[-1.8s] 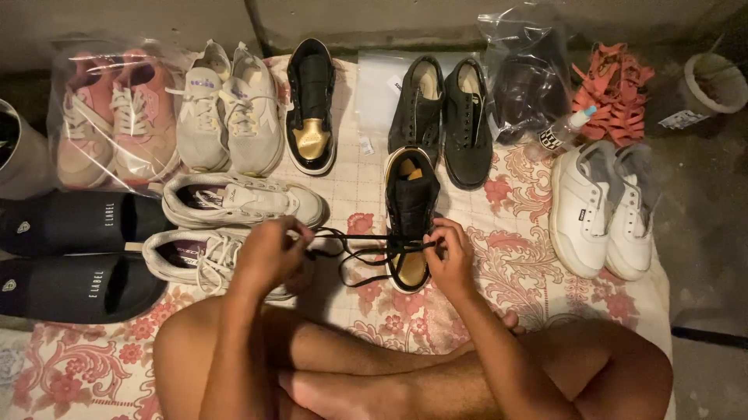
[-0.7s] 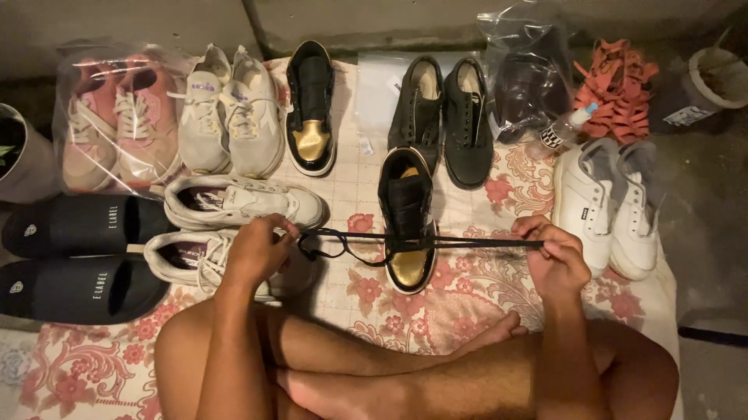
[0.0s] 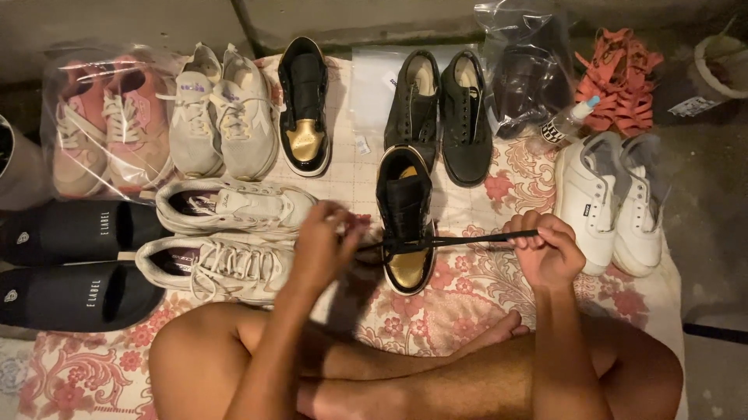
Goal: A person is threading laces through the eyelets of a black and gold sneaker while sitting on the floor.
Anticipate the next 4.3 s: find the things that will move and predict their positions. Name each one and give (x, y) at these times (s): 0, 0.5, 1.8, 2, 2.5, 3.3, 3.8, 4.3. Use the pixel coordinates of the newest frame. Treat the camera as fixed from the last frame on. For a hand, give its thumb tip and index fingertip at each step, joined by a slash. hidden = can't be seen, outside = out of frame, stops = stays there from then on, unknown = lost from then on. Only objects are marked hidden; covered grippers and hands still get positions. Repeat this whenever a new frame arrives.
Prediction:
left hand: (360, 231)/(353, 226) (401, 239)/(398, 231) (379, 234)/(380, 236) (401, 230)/(389, 223) (398, 230)/(379, 194) (377, 228)/(378, 225) (389, 236)/(383, 217) (412, 235)/(401, 234)
right hand: (544, 231)/(546, 246) (549, 232)/(542, 243) (537, 222)/(529, 235) (532, 223)/(524, 233) (530, 227)/(525, 237) (510, 220)/(506, 236) (505, 218)/(505, 235) (496, 221)/(499, 241)

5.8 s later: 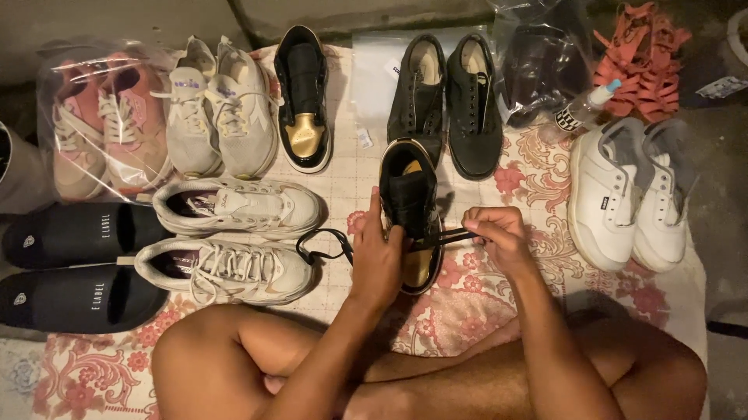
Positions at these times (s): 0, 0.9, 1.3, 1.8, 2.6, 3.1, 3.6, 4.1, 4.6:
left hand: (403, 238)/(392, 235) (374, 227)/(378, 232) (422, 235)/(405, 235) (391, 230)/(383, 204) (422, 237)/(421, 229) (417, 235)/(395, 201) (397, 266)/(400, 235) (388, 236)/(390, 238) (418, 236)/(408, 233)
right hand: (469, 223)/(483, 240) (464, 218)/(470, 231) (466, 222)/(471, 235) (462, 224)/(470, 238) (445, 228)/(456, 251) (449, 219)/(464, 250) (447, 222)/(460, 248) (449, 211)/(454, 234) (448, 220)/(457, 245)

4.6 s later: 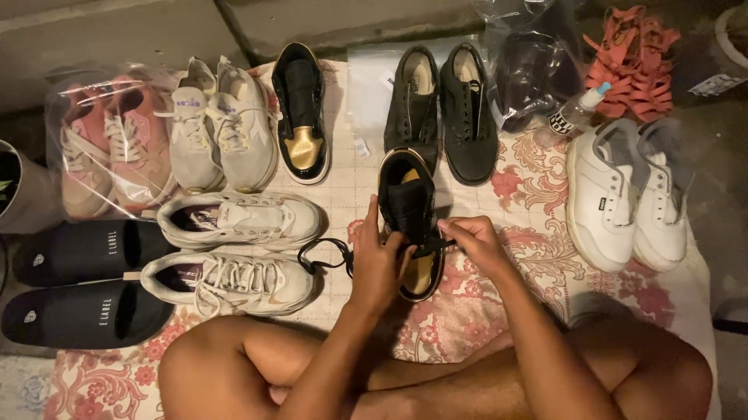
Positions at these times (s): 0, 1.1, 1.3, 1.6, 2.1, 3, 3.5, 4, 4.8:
left hand: (413, 244)/(403, 241) (417, 245)/(405, 239) (409, 248)/(400, 248) (408, 247)/(399, 243) (395, 247)/(393, 235) (405, 244)/(397, 246) (406, 249)/(396, 249) (412, 256)/(394, 246) (398, 244)/(392, 248)
right hand: (443, 227)/(453, 252) (437, 260)/(440, 258) (437, 259)/(439, 255) (439, 252)/(437, 249) (437, 248)/(433, 238) (421, 233)/(436, 231) (427, 231)/(440, 231) (425, 230)/(439, 229) (423, 230)/(442, 209)

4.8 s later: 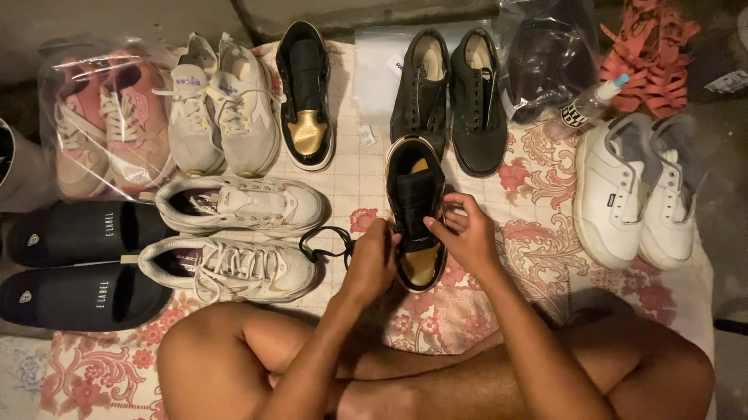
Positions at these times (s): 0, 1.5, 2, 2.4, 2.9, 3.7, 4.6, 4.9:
black and gold sneaker: (416, 215) (414, 217) (417, 217) (428, 229) (420, 231) stops
black shoelace: (416, 243) (415, 259) (422, 257) (467, 307) (435, 301) (455, 371) (441, 344) (466, 394)
left hand: (399, 235)/(392, 239) (400, 242)/(393, 244) (394, 245)/(390, 247) (419, 272)/(411, 264) (410, 257)/(393, 244) (386, 259)/(392, 266) outside (197, 347)/(183, 362)
right hand: (424, 221)/(444, 201) (422, 223)/(446, 193) (425, 222)/(451, 187) (445, 219)/(454, 230) (444, 243)/(439, 250) (472, 265)/(463, 283) outside outside

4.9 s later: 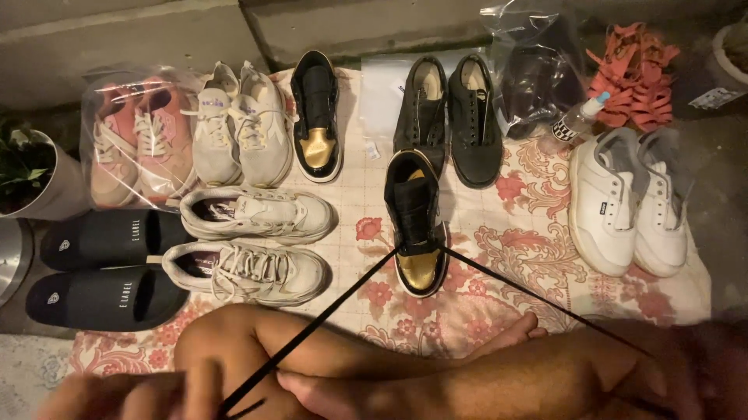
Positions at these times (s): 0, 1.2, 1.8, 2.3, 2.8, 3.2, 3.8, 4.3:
black and gold sneaker: (416, 223) (411, 225) (413, 224) (413, 229) (421, 228) (411, 233) (398, 246) (405, 248)
black shoelace: (418, 249) (406, 238) (389, 225) stops
left hand: (219, 329)/(206, 342) (398, 248)/(392, 255) (391, 229)/(378, 212) (409, 233)/(395, 215) (409, 226)/(390, 187) (405, 227)/(364, 201) (423, 249)/(381, 213) (407, 251)/(375, 201)
right hand: outside (435, 245)/(439, 255) (419, 228)/(453, 202) (415, 225)/(444, 202) (460, 213)/(448, 217) (441, 222)/(430, 222) (427, 226)/(433, 196) (417, 239)/(421, 233)

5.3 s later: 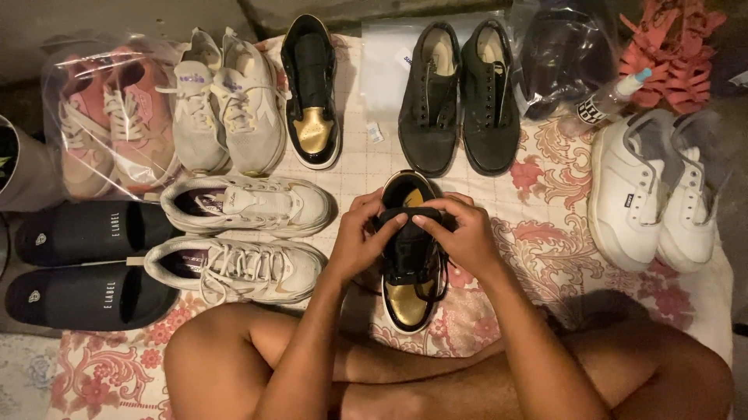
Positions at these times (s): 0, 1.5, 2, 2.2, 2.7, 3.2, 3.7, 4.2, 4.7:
black and gold sneaker: (411, 251) (414, 251) (410, 263) stops
left hand: (408, 219)/(387, 233) (403, 292)/(400, 288) (398, 310)/(400, 292) (397, 311)/(398, 293) (400, 322)/(401, 296) (393, 279)/(376, 281) (376, 245)/(374, 227) (369, 247)/(375, 230) (371, 249)/(375, 230)
right hand: (420, 220)/(422, 208) (439, 283)/(436, 278) (435, 300)/(436, 287) (434, 301)/(437, 288) (432, 318)/(427, 288) (444, 266)/(455, 269) (435, 243)/(445, 220) (443, 246)/(443, 221) (426, 242)/(442, 204)

